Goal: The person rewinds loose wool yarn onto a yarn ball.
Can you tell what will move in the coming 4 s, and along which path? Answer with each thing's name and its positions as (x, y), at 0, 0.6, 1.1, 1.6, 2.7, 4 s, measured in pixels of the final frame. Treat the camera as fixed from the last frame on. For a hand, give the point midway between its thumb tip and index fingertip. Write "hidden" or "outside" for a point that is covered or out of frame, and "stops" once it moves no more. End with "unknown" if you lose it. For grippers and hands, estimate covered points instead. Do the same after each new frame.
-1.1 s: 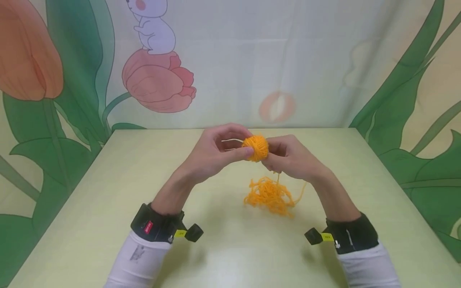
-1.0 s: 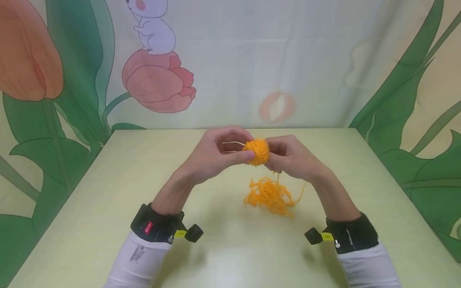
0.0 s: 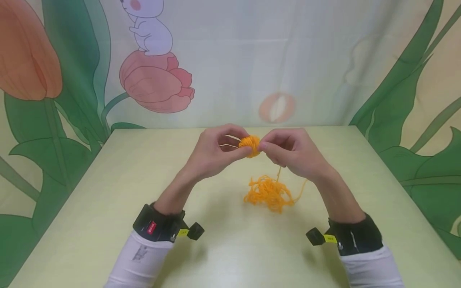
orange yarn ball: (250, 146) (246, 133) (253, 161) (255, 171) (245, 139) (258, 168)
left hand: (243, 146) (237, 134) (242, 158) (246, 168) (236, 139) (247, 164)
right hand: (253, 150) (242, 160) (249, 163) (254, 156) (247, 161) (250, 158)

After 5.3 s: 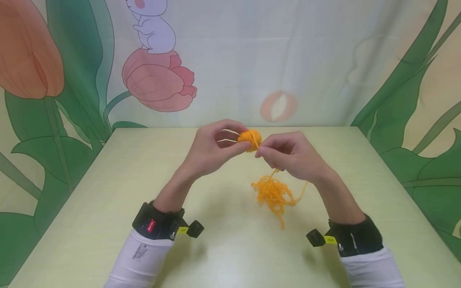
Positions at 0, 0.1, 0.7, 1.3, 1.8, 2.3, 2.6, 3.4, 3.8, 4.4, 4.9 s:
orange yarn ball: (250, 140) (248, 137) (244, 128) (254, 141) (260, 159) (260, 163) (256, 158) (249, 137) (246, 130) (257, 152) (258, 162)
left hand: (242, 141) (240, 138) (235, 129) (242, 140) (250, 157) (250, 161) (248, 157) (241, 137) (237, 131) (245, 150) (248, 160)

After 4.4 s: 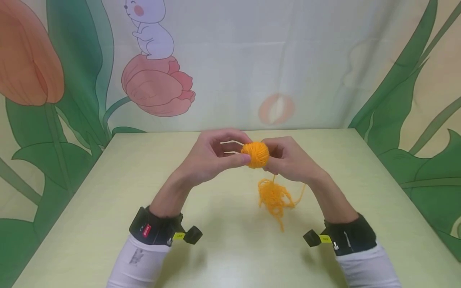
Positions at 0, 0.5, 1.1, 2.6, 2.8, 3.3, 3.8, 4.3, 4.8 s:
orange yarn ball: (255, 154) (257, 165) (250, 154) (256, 161) (258, 165) (252, 156) (245, 139) (244, 133) (254, 154)
left hand: (243, 152) (247, 162) (242, 154) (244, 158) (247, 162) (243, 156) (236, 139) (234, 135) (242, 152)
right hand: (249, 159) (254, 153) (253, 153) (251, 154) (254, 150) (252, 150) (247, 155) (245, 161) (248, 159)

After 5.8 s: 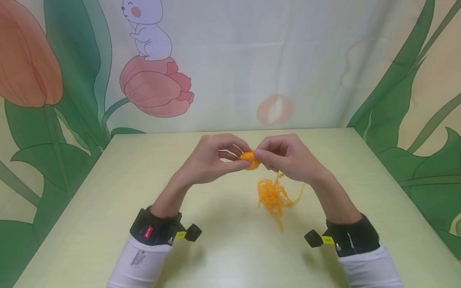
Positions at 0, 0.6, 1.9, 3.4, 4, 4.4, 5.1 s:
orange yarn ball: (250, 160) (246, 145) (255, 172) (245, 147) (250, 157) (255, 170) (252, 165)
left hand: (242, 159) (237, 146) (245, 168) (235, 147) (238, 154) (243, 166) (243, 164)
right hand: (248, 157) (246, 163) (252, 160) (246, 169) (246, 170) (249, 161) (251, 159)

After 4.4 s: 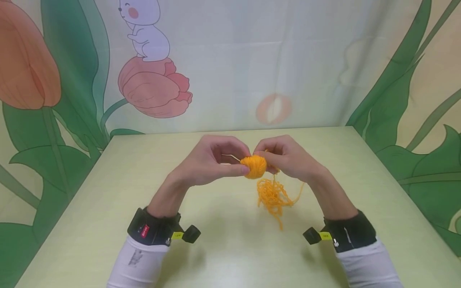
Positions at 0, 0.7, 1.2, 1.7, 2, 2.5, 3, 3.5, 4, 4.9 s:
orange yarn ball: (254, 166) (251, 162) (245, 144) (242, 136) (245, 144) (253, 163) (253, 162) (247, 148) (244, 140) (247, 142)
left hand: (241, 163) (241, 161) (235, 144) (231, 138) (233, 143) (240, 160) (243, 160) (238, 147) (234, 140) (238, 141)
right hand: (248, 159) (249, 156) (244, 162) (240, 167) (242, 165) (252, 154) (255, 151) (248, 157) (239, 166) (245, 159)

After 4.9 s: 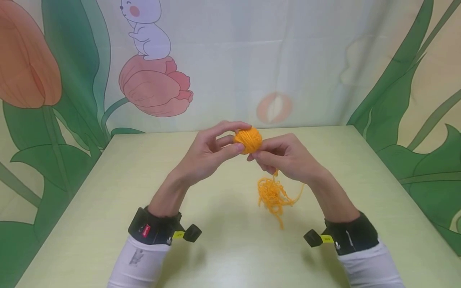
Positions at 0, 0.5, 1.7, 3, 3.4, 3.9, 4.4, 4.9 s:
orange yarn ball: (249, 141) (247, 141) (253, 152) (246, 137) (247, 135) (255, 150) (256, 158) (250, 147)
left hand: (239, 140) (235, 142) (240, 152) (236, 141) (234, 138) (241, 150) (243, 159) (240, 149)
right hand: (247, 158) (248, 153) (248, 157) (243, 158) (240, 161) (248, 154) (254, 146) (251, 148)

